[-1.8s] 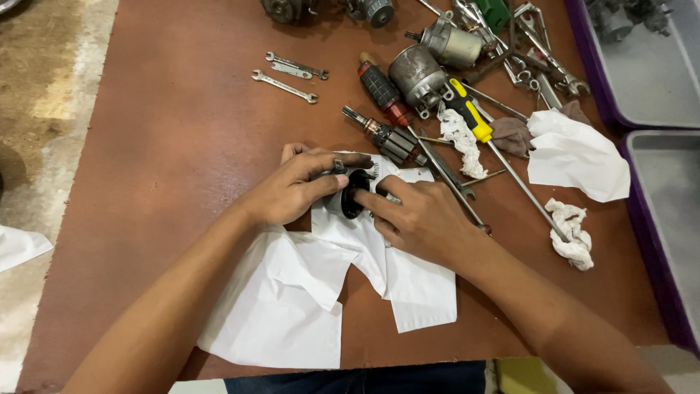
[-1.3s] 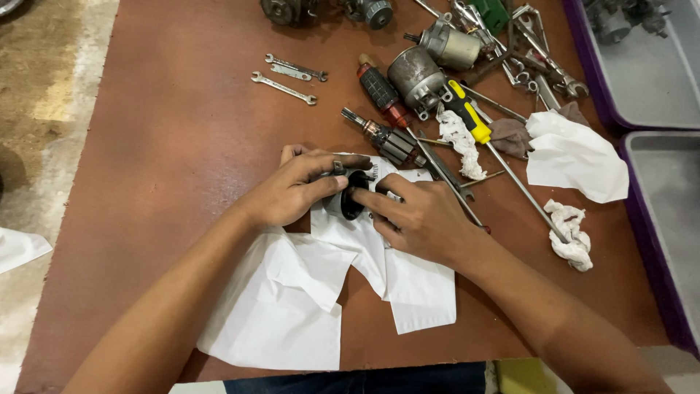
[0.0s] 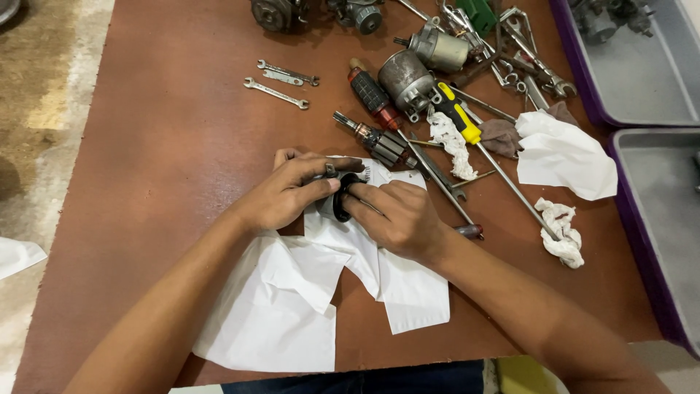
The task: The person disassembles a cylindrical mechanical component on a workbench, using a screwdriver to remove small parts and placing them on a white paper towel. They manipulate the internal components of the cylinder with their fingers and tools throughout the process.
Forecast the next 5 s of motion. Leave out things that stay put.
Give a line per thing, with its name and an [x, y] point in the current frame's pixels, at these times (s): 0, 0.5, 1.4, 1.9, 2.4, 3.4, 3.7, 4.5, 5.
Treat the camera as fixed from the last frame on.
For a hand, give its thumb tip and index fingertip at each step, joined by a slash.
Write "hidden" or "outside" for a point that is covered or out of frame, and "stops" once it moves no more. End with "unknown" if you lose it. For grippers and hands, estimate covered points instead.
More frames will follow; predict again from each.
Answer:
small carbon brush with wire terminal: hidden hidden hidden hidden [385, 201] [385, 201] [394, 198] [388, 203] [367, 206]
left hand: [332, 187]/[328, 194] [340, 182]/[333, 197] [340, 184]/[335, 197] [337, 185]/[342, 191] [337, 185]/[336, 199] [339, 180]/[356, 165] [336, 178]/[358, 164] [335, 173]/[353, 164] [339, 173]/[324, 194]
right hand: [352, 200]/[348, 202] [388, 214]/[388, 211] [376, 201]/[369, 202] [376, 190]/[373, 192] [392, 202]/[391, 206] [385, 189]/[381, 191] [408, 190]/[406, 187] [393, 203]/[390, 192] [373, 197]/[364, 200]

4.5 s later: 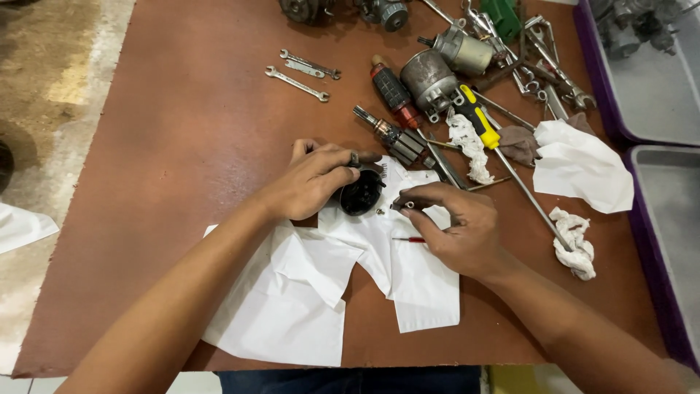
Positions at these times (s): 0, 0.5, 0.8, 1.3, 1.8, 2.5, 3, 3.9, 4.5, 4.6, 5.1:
small carbon brush with wire terminal: [402, 205] [382, 206] [369, 194] [373, 190] [372, 196] hidden hidden hidden hidden hidden hidden
left hand: [350, 172]/[367, 164] [354, 172]/[337, 192] [355, 172]/[339, 192] [362, 168]/[347, 188] [370, 176]/[353, 184] [376, 177]/[356, 184] [375, 176]/[357, 185] [370, 170]/[354, 186] [364, 164]/[367, 140] [367, 165]/[369, 141] [365, 179]/[370, 147]
right hand: [407, 205]/[405, 194] [388, 198]/[379, 200] [381, 191]/[371, 193] [385, 192]/[374, 189] [383, 198]/[374, 198] [375, 193]/[370, 191] [374, 190]/[368, 193] [377, 191]/[374, 199] [379, 190]/[382, 203] stops

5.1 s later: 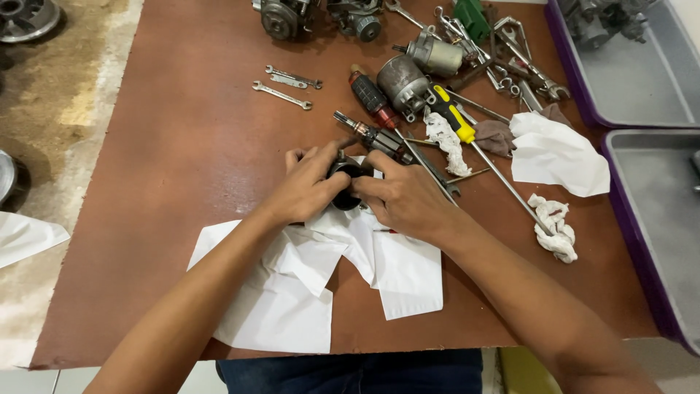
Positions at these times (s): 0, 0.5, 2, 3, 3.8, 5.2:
tiny metal screw: hidden hidden hidden hidden [374, 201] [351, 187]
left hand: [349, 175]/[353, 145] [342, 190]/[350, 145] [339, 186]/[342, 174] stops
right hand: [363, 186]/[367, 199] [360, 186]/[352, 195] [377, 200]/[359, 193] [389, 207]/[380, 206] [375, 207]/[375, 197] [361, 176]/[353, 187]

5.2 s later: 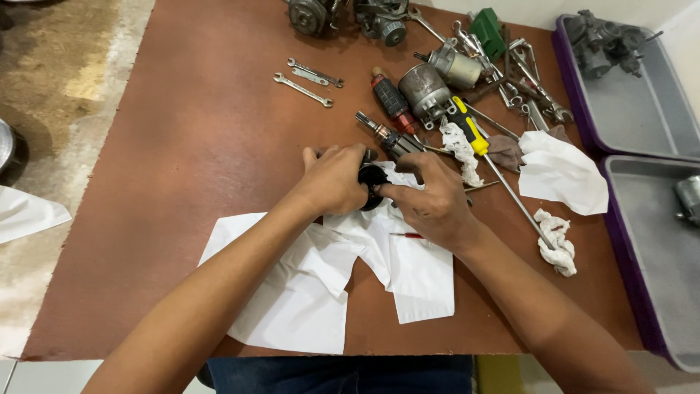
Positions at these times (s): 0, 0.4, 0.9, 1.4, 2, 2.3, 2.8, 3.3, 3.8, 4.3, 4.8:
right hand: [389, 179]/[380, 190] [385, 178]/[379, 184] [378, 184]/[375, 183] [373, 182]/[382, 183] [374, 179]/[379, 185] [375, 180]/[379, 186] [376, 182]/[375, 184] [369, 184]/[383, 182] stops

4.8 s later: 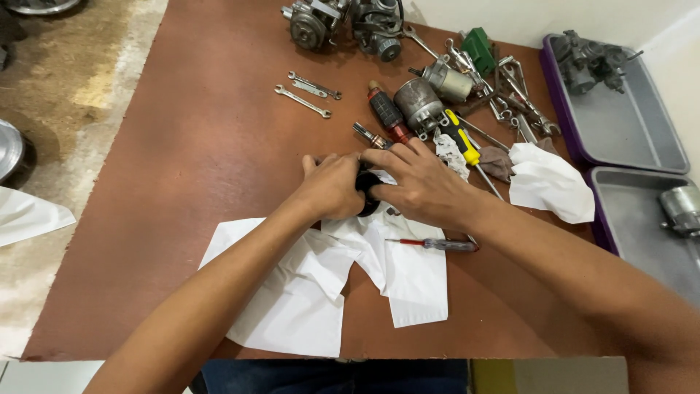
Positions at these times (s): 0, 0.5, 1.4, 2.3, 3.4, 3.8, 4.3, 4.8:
long screwdriver with red and black handle: [407, 139] [407, 139] [407, 139] [407, 139] [407, 139] [407, 139] [419, 147] [435, 132]
right hand: [369, 191]/[382, 188] [368, 193]/[376, 189] [376, 195]/[368, 173] [382, 195]/[378, 174] [383, 198]/[378, 173] [459, 155]/[460, 153] [433, 196]/[440, 187] [458, 174]/[452, 166]

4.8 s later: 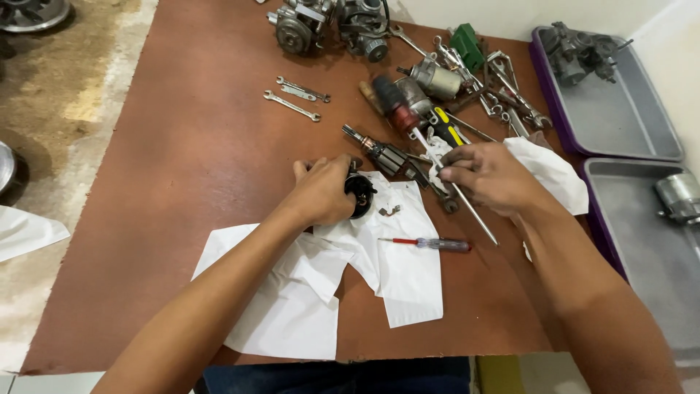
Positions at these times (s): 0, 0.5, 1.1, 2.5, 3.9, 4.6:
long screwdriver with red and black handle: [416, 131] [575, 162] [539, 170] [505, 204] [536, 234] [561, 248]
tiny metal screw: hidden hidden hidden hidden [369, 197] [387, 221]
right hand: [447, 171]/[442, 162] [483, 165]/[505, 156] [465, 181]/[480, 174] [419, 206]/[418, 194] [432, 212]/[440, 214] [458, 230]/[466, 231]

